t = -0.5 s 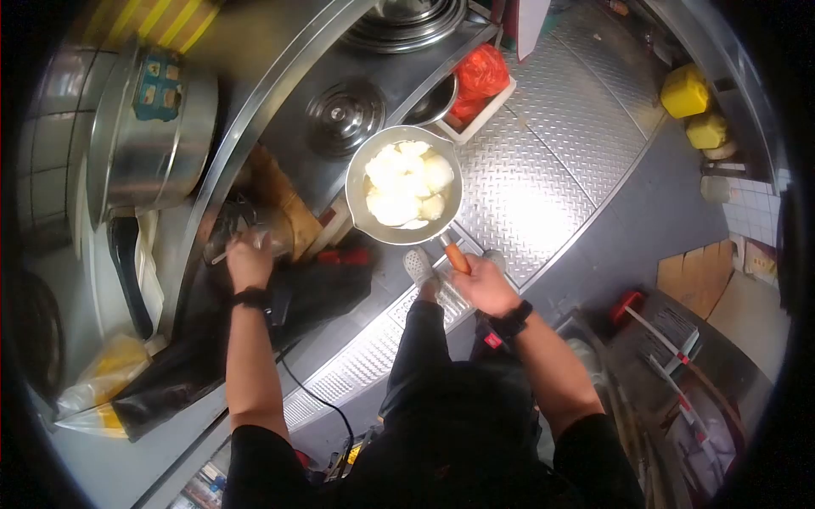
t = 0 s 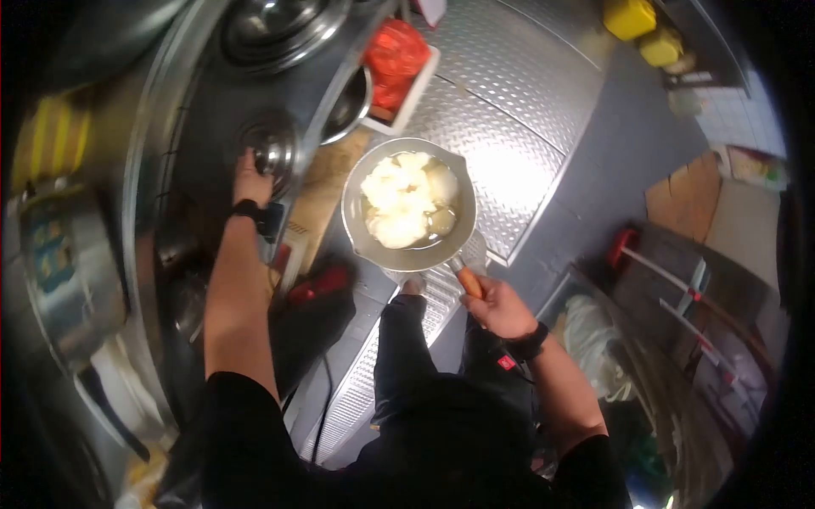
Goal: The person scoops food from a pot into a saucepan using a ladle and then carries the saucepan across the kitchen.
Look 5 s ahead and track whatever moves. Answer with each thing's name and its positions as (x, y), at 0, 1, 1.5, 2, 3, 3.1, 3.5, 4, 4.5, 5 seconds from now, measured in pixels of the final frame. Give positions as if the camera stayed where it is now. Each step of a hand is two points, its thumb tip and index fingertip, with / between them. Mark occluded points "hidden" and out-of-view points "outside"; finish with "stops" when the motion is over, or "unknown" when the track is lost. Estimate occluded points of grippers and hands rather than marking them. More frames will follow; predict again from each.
saucepan with wooden handle: (409, 205) (467, 205) (446, 217) (418, 245) (401, 439) (391, 463) (365, 508) outside outside outside
round steel pot lid: (265, 154) (261, 259) (215, 334) (210, 315) (189, 341) (189, 341) (189, 341) hidden hidden hidden
left hand: (266, 172)/(249, 147) (280, 256)/(284, 241) (209, 333)/(195, 311) (198, 316)/(192, 311) (424, 452)/(428, 448) (454, 447)/(457, 447) (470, 458)/(471, 453) (456, 479)/(455, 475) (455, 476)/(455, 473) (418, 498)/(419, 494)
right hand: (465, 300)/(467, 301) (502, 327)/(503, 328) (523, 339)/(526, 339) (530, 368)/(532, 366) (585, 431)/(603, 411) (569, 448)/(590, 430) outside/(477, 503) outside outside outside

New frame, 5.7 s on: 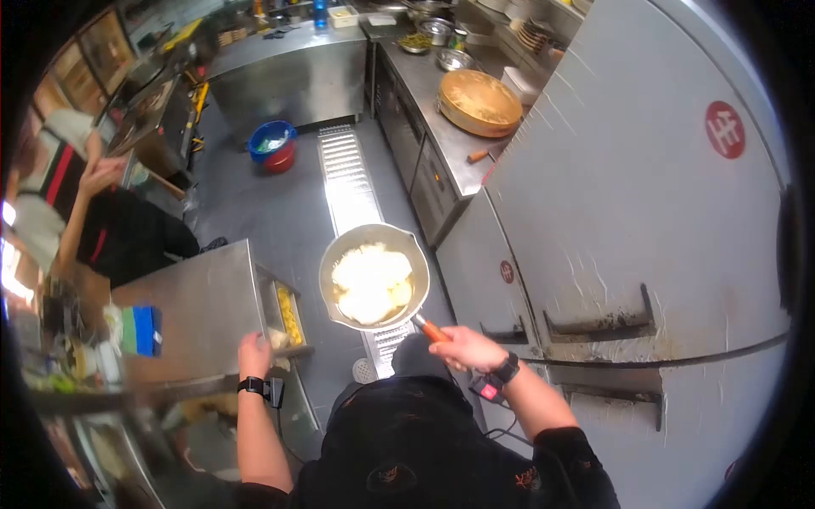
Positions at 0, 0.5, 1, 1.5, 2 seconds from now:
saucepan with wooden handle: (374, 277) (333, 131) (288, 83) (244, 59) (208, 51)
left hand: (265, 343)/(259, 334) (239, 307)/(237, 310) (225, 227)/(224, 230) (205, 135)/(204, 138) (180, 146)/(179, 150)
right hand: (431, 349)/(437, 352) (381, 176)/(387, 181) (324, 99)/(333, 106) (268, 66)/(271, 67) (228, 53)/(233, 54)

